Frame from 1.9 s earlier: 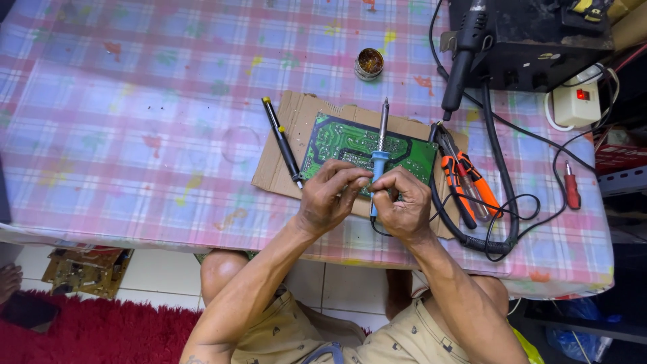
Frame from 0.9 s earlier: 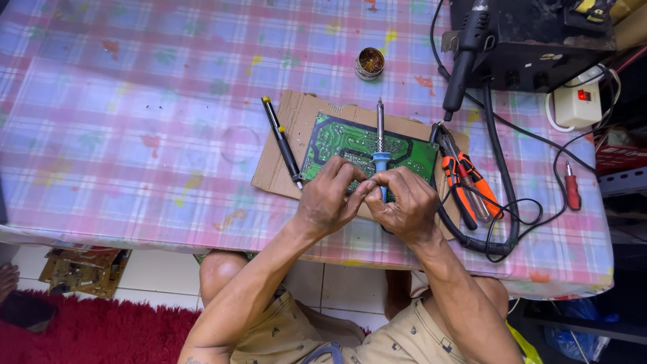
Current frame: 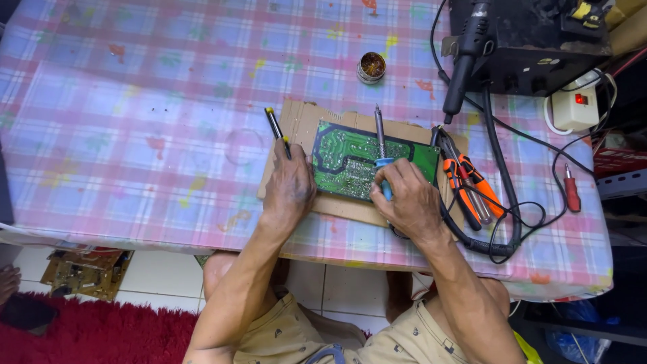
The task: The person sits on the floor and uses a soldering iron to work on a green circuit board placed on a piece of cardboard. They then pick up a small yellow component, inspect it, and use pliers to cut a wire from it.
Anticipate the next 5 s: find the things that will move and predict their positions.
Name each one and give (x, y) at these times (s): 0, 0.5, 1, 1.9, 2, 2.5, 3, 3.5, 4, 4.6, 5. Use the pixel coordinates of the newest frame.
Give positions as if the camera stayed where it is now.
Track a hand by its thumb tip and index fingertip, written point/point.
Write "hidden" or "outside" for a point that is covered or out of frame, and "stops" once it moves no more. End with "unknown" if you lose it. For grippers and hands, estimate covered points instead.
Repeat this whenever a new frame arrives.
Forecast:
black desoldering pump: (281, 142) (277, 151) (289, 158) stops
small piece of thin wire: hidden hidden (370, 163) (371, 171) (370, 170) (376, 184) (371, 179) (378, 183) (377, 183) (378, 180) (376, 177)
left hand: (306, 155)/(303, 164) (304, 168)/(296, 174) (361, 172)/(357, 173) (369, 177)/(364, 156) (365, 174)/(362, 159) (371, 190)/(370, 168) (368, 185)/(370, 179) (373, 188)/(375, 184) (374, 189)/(376, 186) (373, 184)/(375, 181) (368, 181)/(372, 178)
right hand: (376, 185)/(382, 183) (379, 184)/(384, 184) (371, 182)/(391, 159) (377, 183)/(376, 177) (369, 185)/(372, 177) (369, 196)/(379, 176) (375, 180)/(377, 172) (386, 176)/(382, 178) (383, 177)/(388, 180) (399, 169)/(389, 177) (386, 173)/(390, 168)

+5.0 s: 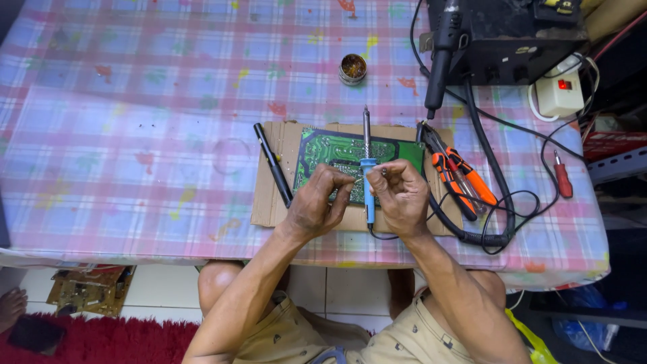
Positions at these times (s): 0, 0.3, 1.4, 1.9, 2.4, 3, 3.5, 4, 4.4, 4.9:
small piece of thin wire: (359, 179) (359, 177) (360, 169) (362, 175) (347, 185) (353, 180) (350, 178) (349, 181) (352, 183) (356, 178)
left hand: (350, 183)/(355, 180) (331, 171)/(334, 169) (344, 177)/(355, 170) (337, 180)/(352, 177) (336, 172)/(338, 168) (342, 178)/(340, 169) (340, 170)/(333, 169) (342, 174)/(332, 167) (347, 179)/(343, 170) (345, 181)/(349, 173)
right hand: (370, 174)/(374, 169) (447, 150)/(419, 149) (370, 177)/(364, 162) (370, 176)/(367, 170) (349, 191)/(347, 192) (360, 187)/(359, 188) (348, 203)/(354, 186) (352, 188)/(354, 188) (365, 183)/(361, 191) (362, 183)/(363, 185)

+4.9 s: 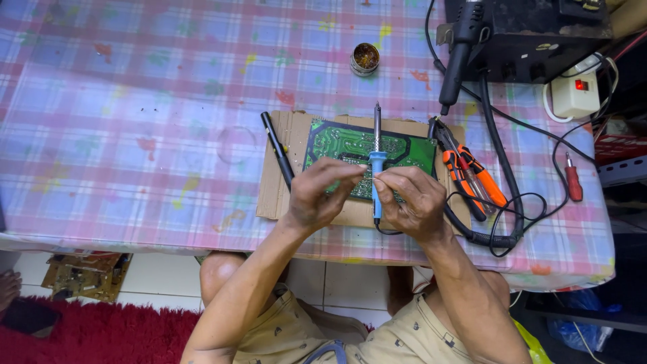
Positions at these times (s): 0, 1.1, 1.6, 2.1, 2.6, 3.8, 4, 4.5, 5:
small yellow transformer component: hidden outside outside outside outside outside outside (486, 71) (379, 172)
left hand: (358, 176)/(363, 168) (361, 181)/(365, 174) (371, 179)/(364, 174) (346, 171)/(372, 169) (328, 161)/(350, 157) (371, 184)/(376, 175) (371, 181)/(375, 171) (360, 177)/(364, 150) (362, 179)/(374, 157)
right hand: (375, 179)/(376, 180) (366, 193)/(367, 174) (368, 184)/(363, 175) (381, 171)/(379, 165) outside (568, 1)/outside outside (443, 105)/(439, 107) (376, 183)/(392, 155)

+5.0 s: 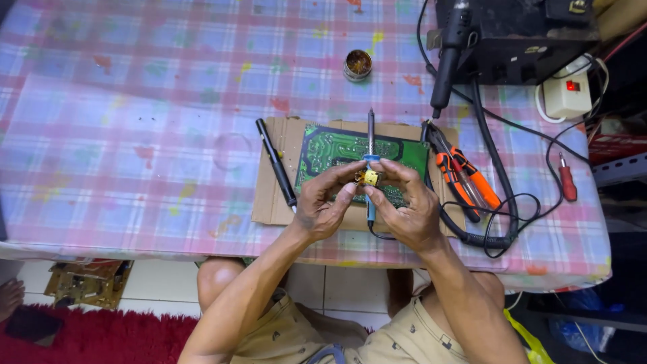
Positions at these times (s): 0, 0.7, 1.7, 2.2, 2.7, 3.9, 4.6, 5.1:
blue-handled soldering iron: (371, 160) (371, 160) (371, 160) (371, 160) (371, 160) (371, 160) outside outside
orange and black pliers: (455, 170) (455, 170) (455, 170) (460, 166) (505, 150) (315, 199) (341, 202) (400, 224)
small yellow transformer component: (369, 178) (364, 180) (343, 165) (350, 171) (344, 169) hidden hidden hidden
left hand: (353, 185)/(364, 163) (363, 190)/(360, 166) (343, 170)/(349, 153) (351, 177)/(353, 157) (348, 177)/(350, 161) (304, 170)/(317, 166) (329, 165)/(342, 170) (388, 187)/(398, 192)
right hand: (367, 189)/(382, 161) (367, 191)/(374, 165) (452, 160)/(468, 140) (452, 176)/(474, 163) (489, 142)/(511, 158) (355, 191)/(383, 175) outside (609, 13)/outside

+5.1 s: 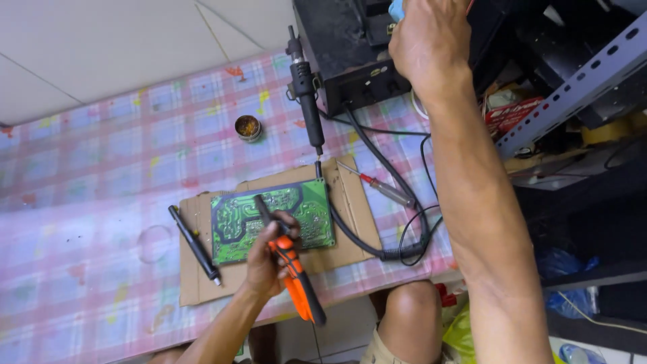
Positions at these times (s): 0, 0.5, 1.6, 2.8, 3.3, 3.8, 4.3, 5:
orange and black pliers: (289, 258) (373, 242) (311, 195) (272, 237) (283, 215) (278, 226) (277, 223) (276, 211)
small yellow transformer component: hidden hidden (231, 207) (211, 213) (231, 221) (223, 228) (256, 258) (260, 239)
left hand: (276, 225)/(289, 226) (368, 207)/(382, 210) (226, 216)/(219, 185) (223, 223)/(202, 211) (232, 225)/(223, 206) (203, 217)/(211, 193) (242, 241)/(252, 208) (249, 231)/(267, 228)
right hand: (402, 25)/outside (402, 22)/(398, 12) (305, 209)/(295, 203) (267, 267)/(263, 254) (280, 243)/(272, 226) (285, 248)/(277, 235) (265, 257)/(265, 239) (261, 231)/(260, 231)

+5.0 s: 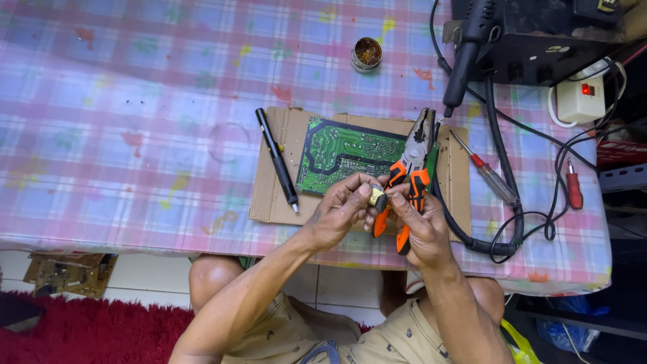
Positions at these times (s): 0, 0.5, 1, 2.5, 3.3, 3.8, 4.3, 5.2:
orange and black pliers: (409, 176) (397, 183) (378, 193) (382, 192) (372, 204) (370, 206) (368, 207) (382, 200)
small yellow transformer component: (377, 198) (339, 147) (344, 154) (331, 159) (329, 158) (327, 159) (329, 157) (333, 155)
left hand: (367, 185)/(382, 189) (344, 161)/(329, 142) (350, 169)/(333, 151) (319, 145)/(326, 144) (331, 166)/(330, 149) (321, 160)/(327, 150) (317, 151)/(330, 150) (319, 157)/(336, 144)
right hand: (390, 191)/(382, 190) (383, 218)/(377, 193) (375, 226)/(365, 198) (387, 221)/(388, 203) (378, 237)/(380, 220) (379, 236)/(381, 223) (378, 239)/(380, 226) (389, 236)/(368, 208)

